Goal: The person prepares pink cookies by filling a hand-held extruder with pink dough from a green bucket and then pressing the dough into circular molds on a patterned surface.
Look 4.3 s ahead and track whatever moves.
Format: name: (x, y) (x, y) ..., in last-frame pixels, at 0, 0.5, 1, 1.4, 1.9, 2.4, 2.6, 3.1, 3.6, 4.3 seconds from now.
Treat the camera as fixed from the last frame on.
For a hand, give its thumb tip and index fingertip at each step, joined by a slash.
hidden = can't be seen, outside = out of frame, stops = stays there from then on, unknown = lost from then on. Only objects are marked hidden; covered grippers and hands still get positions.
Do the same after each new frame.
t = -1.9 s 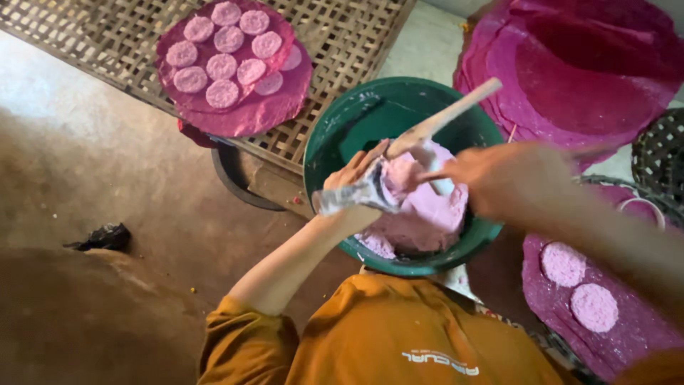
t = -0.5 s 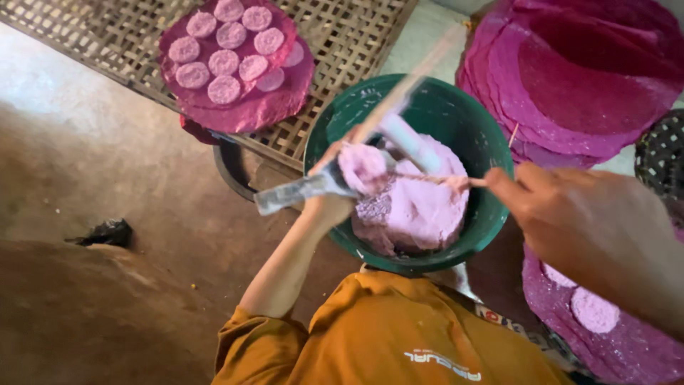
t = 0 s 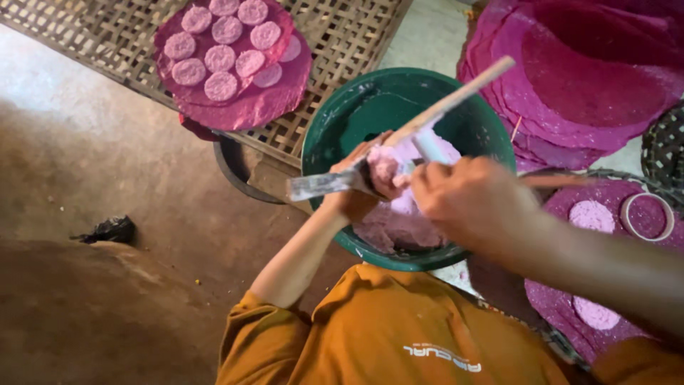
wooden-handled extruder with brass barrel: (361, 178) (363, 180) (352, 160) (359, 146) (321, 143) (328, 111) (331, 117) (527, 238) (669, 276) outside
wooden-handled white plunger: (417, 128) (418, 128) (384, 86) (368, 58) (383, 105) (341, 42) (351, 47) outside outside outside
wooden-handled spatula: (492, 182) (497, 188) (428, 180) (437, 169) (481, 101) (432, 142) (416, 167) (394, 129) stops
round woven tray with magenta liner: (625, 267) (625, 267) (625, 267) (625, 267) (625, 267) (625, 267) (625, 267) (625, 267) (625, 267) (607, 237)
left hand: (395, 180)/(391, 149) (399, 184)/(395, 135) (369, 152)/(356, 119) (378, 143)/(369, 111) (337, 173)/(345, 150) (345, 138)/(343, 115) (358, 148)/(360, 129) (540, 268)/(558, 246) outside (552, 157)/(550, 145)
right hand: (442, 194)/(439, 185) (451, 201)/(448, 190) (429, 189)/(419, 158) (438, 179)/(436, 155) (502, 124)/(495, 93) (441, 154)/(437, 133) (428, 174)/(420, 154) outside outside outside

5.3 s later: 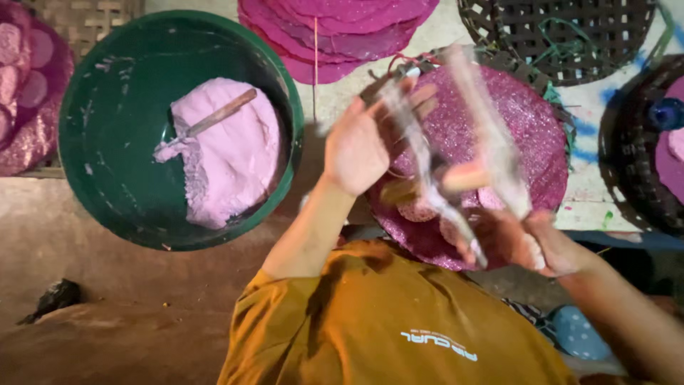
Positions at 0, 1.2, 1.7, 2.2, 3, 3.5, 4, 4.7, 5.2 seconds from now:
wooden-handled extruder with brass barrel: (430, 190) (410, 141) (403, 150) (416, 139) (558, 144) (548, 143) (434, 122) (432, 109) (440, 115)
wooden-handled white plunger: (500, 171) (454, 128) (442, 132) (456, 121) (642, 168) (614, 157) (468, 94) (455, 87) (464, 91)
white ring mold: (459, 94) (459, 94) (459, 94) (459, 94) (414, 148) (429, 120) (424, 125) stops
left hand: (377, 107)/(407, 81) (336, 66)/(364, 60) (322, 64)/(354, 61) (337, 50)/(374, 45) (400, 182)/(424, 112) (409, 120)/(441, 75) (355, 13)/(381, 39) (361, 16)/(374, 34) (371, 33)/(382, 47)
right hand: (543, 218)/(453, 212) (486, 147)/(492, 181) (476, 157)/(474, 197) (490, 146)/(489, 179) (671, 229)/(551, 170) (649, 217)/(546, 176) (498, 110)/(509, 154) (474, 107)/(489, 114) (481, 107)/(499, 128)

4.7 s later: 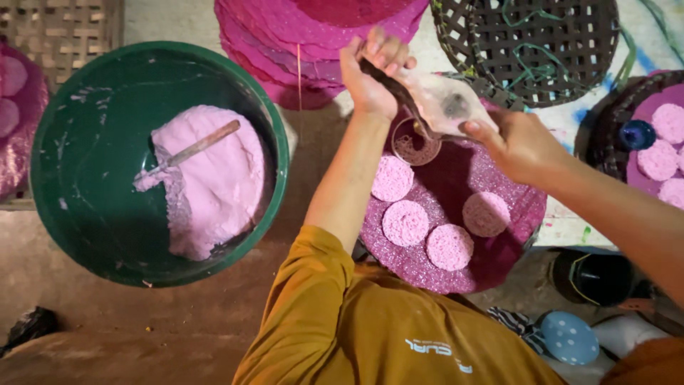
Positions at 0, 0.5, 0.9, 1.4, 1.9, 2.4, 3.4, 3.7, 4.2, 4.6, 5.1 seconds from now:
wooden-handled extruder with brass barrel: (427, 126) (435, 132) (430, 120) (448, 103) (565, 154) (631, 190) outside outside (69, 284) (77, 297) (68, 296)
wooden-handled white plunger: (449, 105) (458, 109) (449, 99) (474, 93) (599, 155) (663, 201) outside outside (44, 207) (36, 225) (22, 228)
wooden-handled spatula: (193, 150) (193, 150) (193, 150) (193, 150) (193, 150) (193, 150) (193, 150) (193, 150) (193, 150) (249, 158) (268, 203)
white ring mold: (416, 141) (416, 141) (416, 141) (416, 141) (433, 139) (451, 179) (440, 231) stops
round woven tray with magenta liner: (451, 187) (451, 187) (451, 187) (457, 187) (455, 202) stops
left hand: (358, 37)/(371, 55) (367, 53)/(378, 67) (364, 35)/(377, 51) (393, 95)/(400, 94) (441, 168)/(423, 104) (454, 211)/(448, 187) outside/(296, 350) (125, 359)/(159, 348) (109, 280)/(106, 266) (92, 276)/(59, 260) (79, 273)/(39, 260)
right hand: (468, 124)/(482, 130) (475, 124)/(492, 144) (472, 114)/(479, 123) (496, 118)/(480, 120) (602, 208)/(553, 171) (655, 250)/(595, 215) outside outside/(222, 384) (169, 196)/(141, 186) (216, 188)/(199, 182) (244, 229)/(220, 220)

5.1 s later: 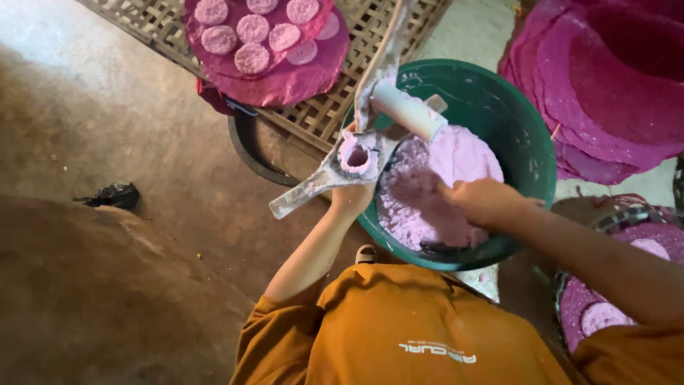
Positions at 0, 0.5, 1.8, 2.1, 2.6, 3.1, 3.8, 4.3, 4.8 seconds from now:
wooden-handled extruder with brass barrel: (355, 160) (369, 164) (388, 177) (374, 165) (395, 189) (389, 187) (370, 152) (380, 131) (375, 104)
wooden-handled white plunger: (383, 96) (398, 105) (452, 124) (422, 109) (465, 162) (461, 148) (419, 100) (427, 61) (406, 51)
wooden-handled spatula: (481, 198) (528, 195) (548, 191) (504, 188) (534, 196) (528, 204) (495, 182) (458, 208) (443, 204)
left hand: (378, 151)/(364, 124) (388, 155)/(372, 114) (415, 182)/(417, 146) (401, 156)/(397, 142) (411, 166)/(425, 167) (413, 177)/(429, 158) (411, 162)/(398, 123) (410, 133)/(403, 93) (382, 120)/(366, 70)
right hand: (461, 204)/(442, 184) (527, 207)/(511, 190) (501, 202)/(491, 184) (531, 209)/(510, 185) (464, 201)/(460, 193) (463, 213)/(463, 202) (548, 209)/(516, 185) (464, 215)/(459, 197) (451, 217)/(448, 200)

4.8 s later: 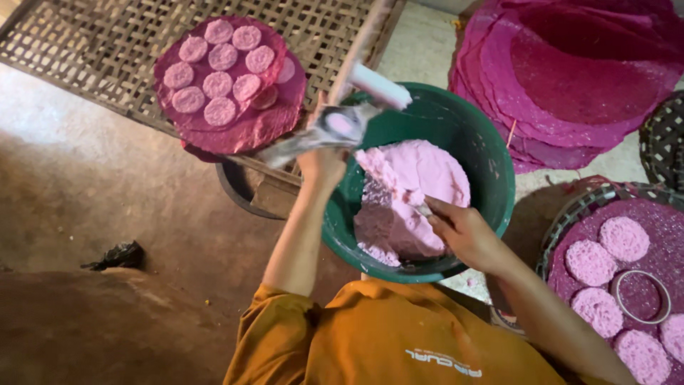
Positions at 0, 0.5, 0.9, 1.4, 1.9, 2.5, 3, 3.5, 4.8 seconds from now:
wooden-handled extruder with brass barrel: (337, 128) (483, 238) (636, 284) outside outside (667, 251) outside (672, 255) outside
wooden-handled white plunger: (356, 75) (609, 202) outside outside outside outside outside outside outside
wooden-handled spatula: (425, 211) (402, 166) stops
white ring mold: (641, 296) (641, 296) (641, 296) (641, 296) (641, 296) (641, 296) (641, 296) (641, 296) (646, 258)
left hand: (347, 143)/(321, 98) (484, 271)/(506, 249) (660, 320)/(654, 290) outside outside (618, 152)/(640, 160) (645, 153)/(662, 163) (641, 154)/(655, 167) (620, 284)/(648, 227)
right hand: (433, 223)/(428, 206) (630, 201)/(577, 153) outside outside outside outside outside outside outside

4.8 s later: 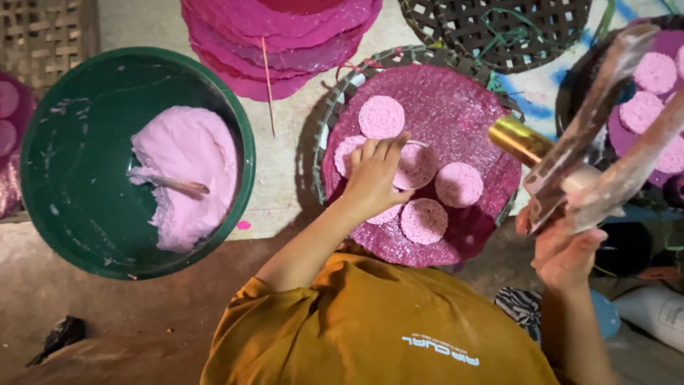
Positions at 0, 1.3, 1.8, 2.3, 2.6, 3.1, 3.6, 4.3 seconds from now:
wooden-handled extruder with brass barrel: (550, 169) (424, 128) (439, 125) (430, 134) (433, 116) (448, 105) (524, 100) (612, 181)
wooden-handled white plunger: (609, 190) (443, 107) (459, 106) (451, 112) (456, 96) (474, 92) (554, 96) (651, 179)
white ring mold: (413, 165) (419, 136) (419, 136) (419, 136) (419, 136) (419, 136) (434, 128) (454, 132)
left hand: (412, 195)/(405, 132) (343, 38)/(366, 61) (373, 46)/(387, 66) (372, 46)/(385, 66) (378, 26)/(394, 46) (395, 58)/(425, 80) (428, 120)/(440, 104) (430, 152)/(445, 123)
right hand: (603, 241)/(561, 193) (475, 124)/(483, 154) (484, 125)/(493, 135) (480, 126)/(492, 155) (485, 111)/(490, 129) (498, 111)/(498, 134) (564, 141)/(517, 144) (633, 231)/(591, 195)

